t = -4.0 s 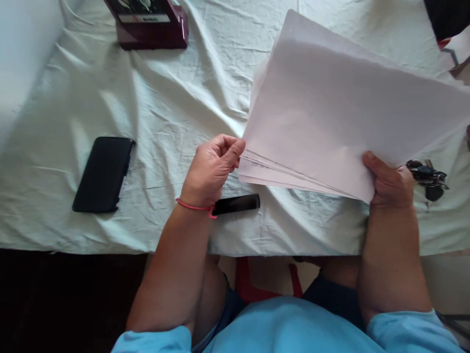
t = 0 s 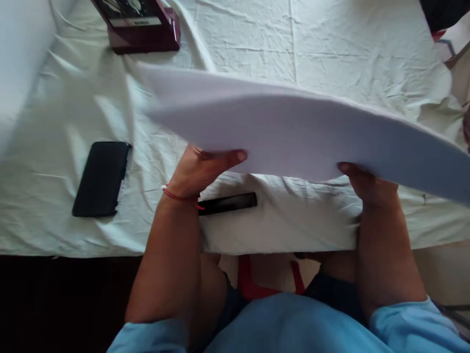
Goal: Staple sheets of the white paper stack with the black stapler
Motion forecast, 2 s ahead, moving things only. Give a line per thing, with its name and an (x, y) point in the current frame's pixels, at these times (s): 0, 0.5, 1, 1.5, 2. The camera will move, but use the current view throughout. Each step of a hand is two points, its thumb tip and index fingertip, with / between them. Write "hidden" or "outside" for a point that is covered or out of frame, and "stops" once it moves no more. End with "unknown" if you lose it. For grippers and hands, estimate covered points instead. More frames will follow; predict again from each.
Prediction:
stack of white paper: (301, 132) (309, 155) (314, 118) (324, 109) (323, 118)
left hand: (249, 152)/(241, 139) (252, 161)/(242, 165) (249, 140)/(236, 159) (250, 151)/(234, 172) (255, 147)/(244, 165)

